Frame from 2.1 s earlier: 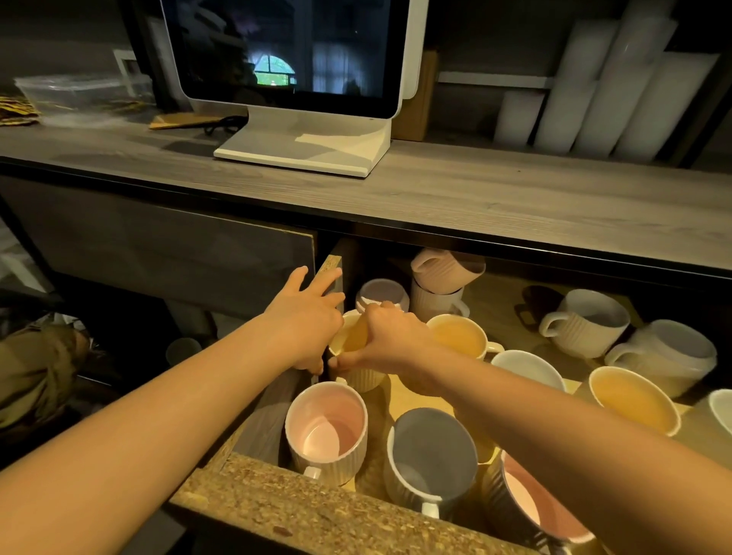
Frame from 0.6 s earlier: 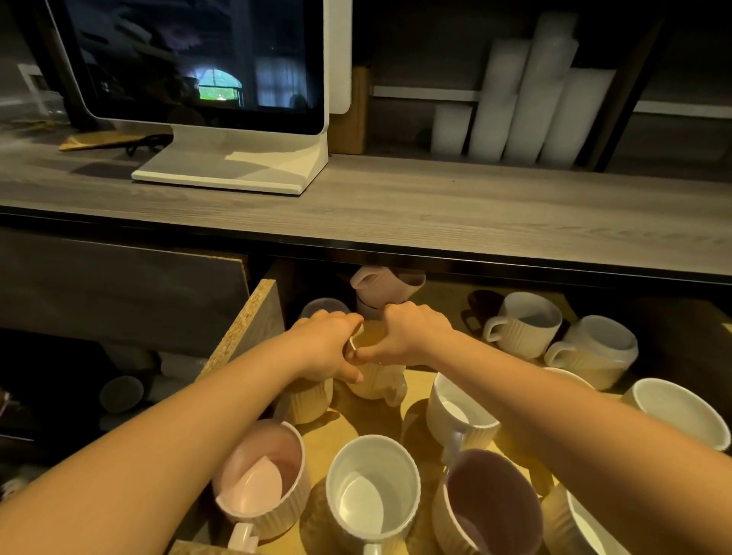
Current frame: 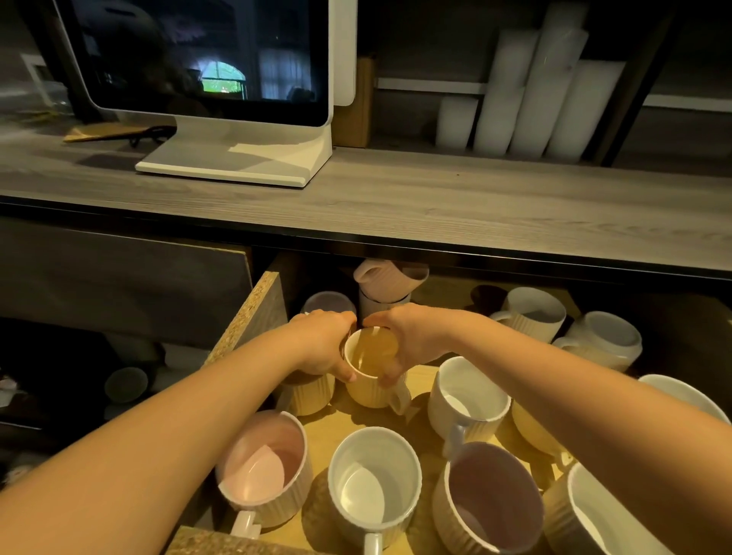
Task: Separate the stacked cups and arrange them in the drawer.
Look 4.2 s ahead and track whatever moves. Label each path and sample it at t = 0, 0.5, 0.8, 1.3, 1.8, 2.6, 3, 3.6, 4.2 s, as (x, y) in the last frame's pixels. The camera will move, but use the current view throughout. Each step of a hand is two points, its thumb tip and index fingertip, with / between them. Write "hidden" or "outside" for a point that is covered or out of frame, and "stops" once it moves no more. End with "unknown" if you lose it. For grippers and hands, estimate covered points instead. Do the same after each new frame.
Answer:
yellow ribbed mug: (375, 366) (374, 381) (375, 382) (381, 388) stops
left hand: (360, 376)/(361, 328) (358, 390)/(376, 328) (358, 395)/(379, 338) (414, 385)/(405, 328) (416, 389)/(404, 327) (415, 378)/(404, 330) (414, 383)/(398, 336) (383, 308)/(356, 269) (392, 312)/(374, 261)
right hand: (371, 380)/(355, 321) (352, 387)/(378, 339) (358, 385)/(376, 338) (425, 378)/(448, 344) (428, 390)/(445, 352) (439, 373)/(442, 336) (436, 387)/(441, 348) (400, 307)/(431, 288) (397, 280)/(410, 292)

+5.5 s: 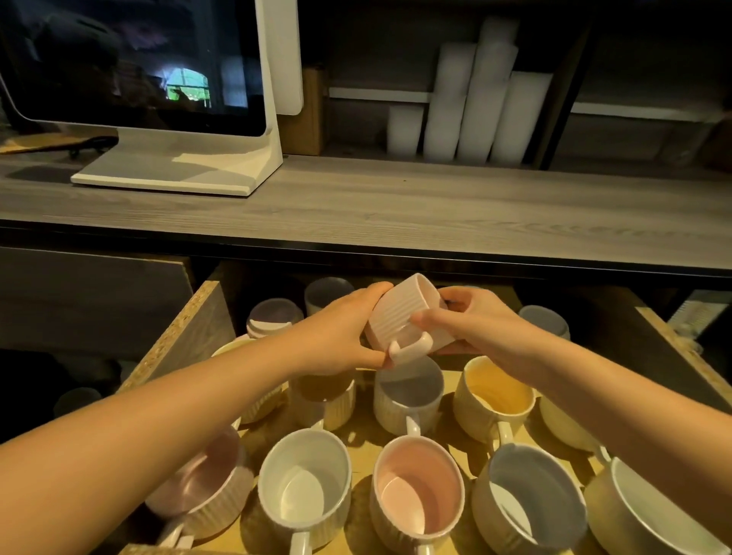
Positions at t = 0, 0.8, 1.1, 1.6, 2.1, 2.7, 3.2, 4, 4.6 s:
pink ribbed mug: (408, 317) (400, 318) (402, 323) (392, 326) (392, 326) (392, 326) (396, 322) (399, 323) hidden
pale grey ribbed mug: (329, 298) (329, 298) (329, 298) (326, 305) (335, 316) (327, 320) stops
pink ribbed mug: (274, 319) (274, 319) (274, 319) (280, 324) (279, 327) (281, 330) (280, 331) (274, 302) (386, 306)
left hand: (401, 360)/(404, 289) (367, 365)/(362, 329) (343, 341)/(336, 311) (303, 331)/(299, 302) (295, 334)/(298, 302) (298, 328)/(290, 309) (285, 334)/(284, 314) (275, 323)/(295, 248) (376, 319)/(377, 247)
right hand: (405, 314)/(422, 289) (390, 325)/(408, 307) (391, 333)/(405, 312) (332, 320)/(339, 301) (322, 324)/(330, 302) (306, 324)/(334, 320) (352, 331)/(356, 297) (372, 327)/(372, 295) (401, 330)/(397, 257)

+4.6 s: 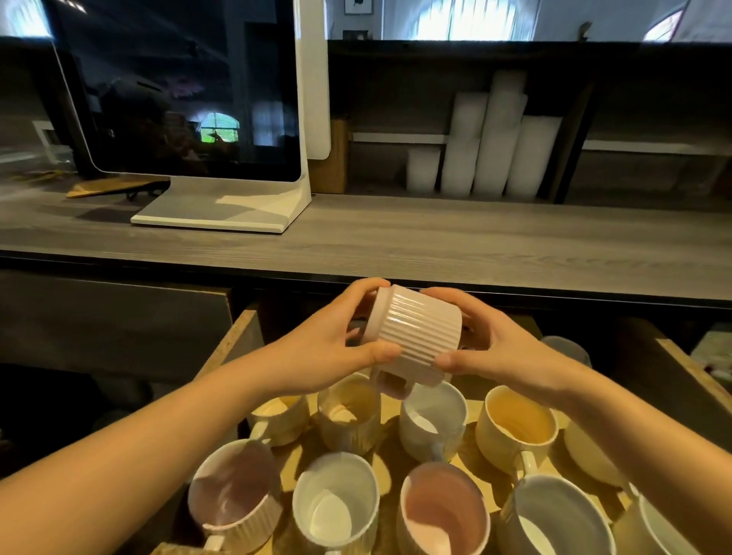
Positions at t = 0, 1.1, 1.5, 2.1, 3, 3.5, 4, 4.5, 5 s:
pink ribbed mug: (412, 334) (397, 354) (354, 331) (303, 326) (302, 328) (301, 341) stops
left hand: (403, 346)/(403, 281) (391, 382)/(406, 328) (348, 365)/(358, 302) (282, 339)/(289, 289) (285, 365)/(282, 308) (287, 368)/(287, 319) (312, 370)/(319, 338) (300, 359)/(307, 346) (302, 354)/(310, 341)
right hand: (426, 356)/(421, 290) (417, 370)/(406, 303) (349, 342)/(360, 289) (285, 356)/(304, 284) (288, 339)/(308, 321) (287, 348)/(306, 337) (357, 356)/(355, 322) (342, 353)/(356, 340) (342, 352)/(358, 335)

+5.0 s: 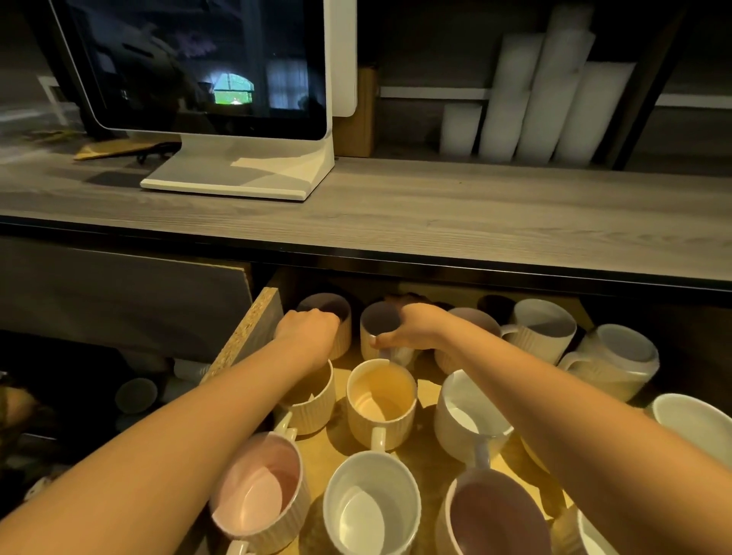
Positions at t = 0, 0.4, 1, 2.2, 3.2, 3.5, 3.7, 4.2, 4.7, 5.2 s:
white ribbed mug: (541, 331) (541, 331) (559, 333) (568, 341) outside stops
white ribbed mug: (615, 360) (615, 360) (608, 367) (609, 376) (631, 353) (672, 349) (686, 328) (636, 325) (684, 377) (673, 349)
left hand: (327, 337)/(335, 322) (446, 335)/(448, 296) (550, 348)/(527, 332) (500, 336)/(486, 336) (579, 377)/(575, 327) (590, 404)/(579, 317) (617, 390)/(582, 276) (639, 373)/(626, 264) (685, 396)/(662, 272) (611, 397)/(604, 339)
right hand: (371, 335)/(387, 317) (455, 354)/(443, 327) (608, 366)/(604, 340) (530, 359)/(529, 313) (634, 378)/(621, 311) (671, 387)/(675, 297) (693, 367)/outside (671, 380)/(665, 268) (698, 408)/(666, 319) (651, 348)/(701, 318)

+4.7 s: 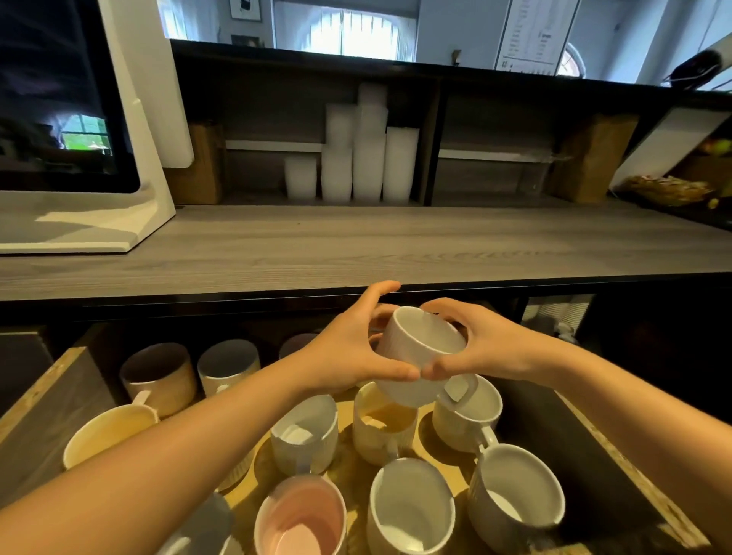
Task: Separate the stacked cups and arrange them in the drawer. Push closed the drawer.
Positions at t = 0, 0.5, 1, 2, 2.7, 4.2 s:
wooden drawer: (315, 452) (315, 452) (315, 452) (315, 452) (326, 487) (330, 386)
white ribbed mug: (420, 355) (447, 336) (433, 341) (438, 355) (438, 355) hidden
left hand: (420, 368)/(405, 281) (410, 384)/(407, 339) (416, 391)/(403, 355) (369, 427)/(364, 395) outside/(225, 554) (302, 338)/(269, 254)
right hand: (416, 375)/(409, 314) (429, 338)/(462, 310) (421, 350)/(440, 327) (392, 412)/(392, 390) outside/(377, 534) (320, 337)/(344, 278)

